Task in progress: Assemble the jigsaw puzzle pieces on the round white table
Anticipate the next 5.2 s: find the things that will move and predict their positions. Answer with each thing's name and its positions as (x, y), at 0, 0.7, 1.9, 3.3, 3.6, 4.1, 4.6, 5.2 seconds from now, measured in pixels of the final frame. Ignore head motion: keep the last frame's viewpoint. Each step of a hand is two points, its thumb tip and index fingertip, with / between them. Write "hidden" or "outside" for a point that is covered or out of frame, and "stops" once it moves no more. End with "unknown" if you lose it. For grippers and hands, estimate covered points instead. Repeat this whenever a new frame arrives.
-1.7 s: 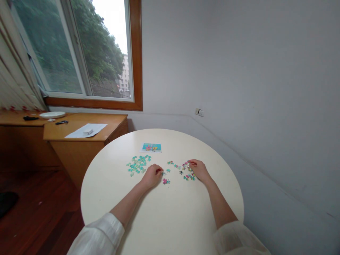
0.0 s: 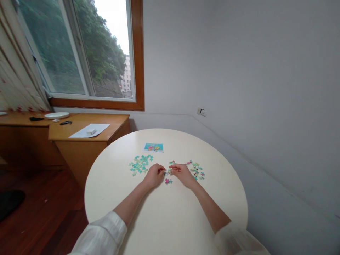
yellow-green puzzle piece: (170, 169) (165, 170) (162, 171) (163, 171) stops
right hand: (170, 170)/(168, 168) (166, 169)/(164, 167) (163, 171)/(163, 167) (167, 169)/(165, 165) (172, 167)/(169, 163) (175, 167)/(170, 166) (177, 165)/(172, 164) (173, 166)/(169, 163)

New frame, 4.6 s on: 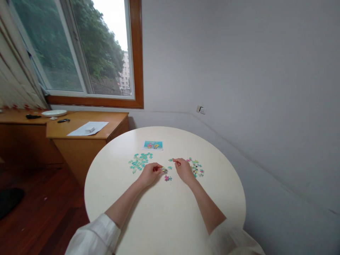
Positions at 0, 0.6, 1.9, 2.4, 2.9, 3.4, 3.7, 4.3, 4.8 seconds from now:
right hand: (177, 163)/(172, 162) (173, 163)/(169, 161) (168, 167)/(165, 165) (166, 169)/(165, 167) (166, 171)/(166, 169) (166, 170)/(166, 169) (166, 171)/(166, 170) (166, 170)/(165, 171) (168, 167)/(165, 167)

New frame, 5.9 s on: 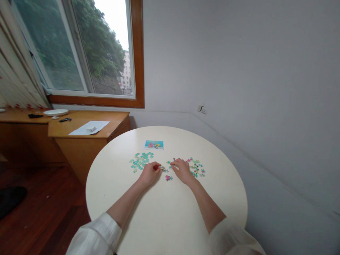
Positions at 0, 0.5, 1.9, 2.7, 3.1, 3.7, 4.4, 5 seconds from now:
left hand: (160, 169)/(162, 168) (162, 170)/(164, 169) (169, 180)/(172, 177) (167, 180)/(170, 181) (168, 180)/(170, 182) (166, 177)/(169, 181) (158, 172)/(165, 171) (161, 172)/(166, 171)
right hand: (172, 166)/(169, 165) (167, 166)/(165, 170) (176, 160)/(175, 160) (181, 165)/(180, 165) (180, 168)/(179, 168) (183, 163)/(181, 165) (181, 162)/(180, 161) (194, 162)/(191, 162)

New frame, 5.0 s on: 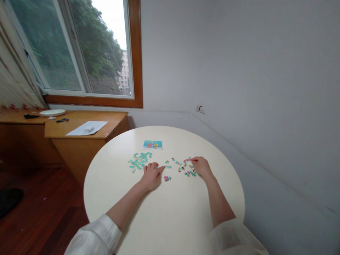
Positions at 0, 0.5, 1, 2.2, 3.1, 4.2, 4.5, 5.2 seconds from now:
pink and white puzzle piece: hidden hidden (186, 162) (187, 162) (185, 162) (185, 162) (187, 158) (181, 157)
left hand: (160, 172)/(165, 171) (167, 176)/(165, 178) (168, 182)/(167, 179) (168, 181)/(167, 179) (169, 180)/(167, 180) (168, 180)/(166, 180) (168, 180)/(166, 180) (164, 177)/(164, 181)
right hand: (193, 161)/(190, 162) (197, 163)/(195, 164) (189, 160)/(185, 160) (185, 162)/(185, 162) (185, 163)/(183, 163) (183, 163)/(184, 162) (185, 160)/(184, 160) (182, 159)/(179, 155)

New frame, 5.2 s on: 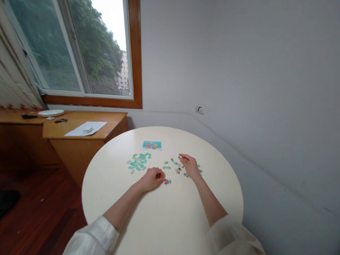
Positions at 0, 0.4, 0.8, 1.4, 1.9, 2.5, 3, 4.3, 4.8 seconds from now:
pink and white puzzle piece: (180, 157) (177, 158) (169, 167) (165, 175) (164, 177) stops
right hand: (181, 159)/(178, 155) (177, 159)/(176, 157) (169, 167)/(170, 166) (166, 176)/(165, 177) (167, 176)/(165, 177) (167, 176)/(165, 178) (169, 172)/(167, 173) (177, 165)/(175, 166) (178, 165)/(176, 167)

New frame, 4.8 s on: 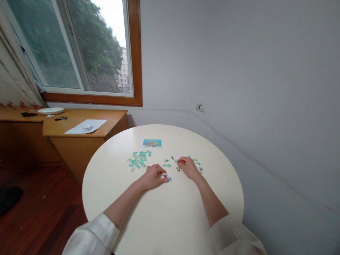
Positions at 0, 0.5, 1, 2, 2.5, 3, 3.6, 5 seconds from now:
left hand: (168, 180)/(167, 175) (167, 181)/(167, 175) (167, 182)/(167, 175) (166, 181)/(167, 175) (166, 181)/(167, 176) (168, 179)/(167, 175) (167, 179)/(166, 176) (162, 176)/(165, 175)
right hand: (178, 163)/(177, 165) (178, 163)/(177, 165) (178, 164)/(177, 165) (183, 161)/(180, 162) (180, 161)/(179, 160) (177, 162)/(176, 160) (178, 162)/(176, 161) (199, 162)/(197, 162)

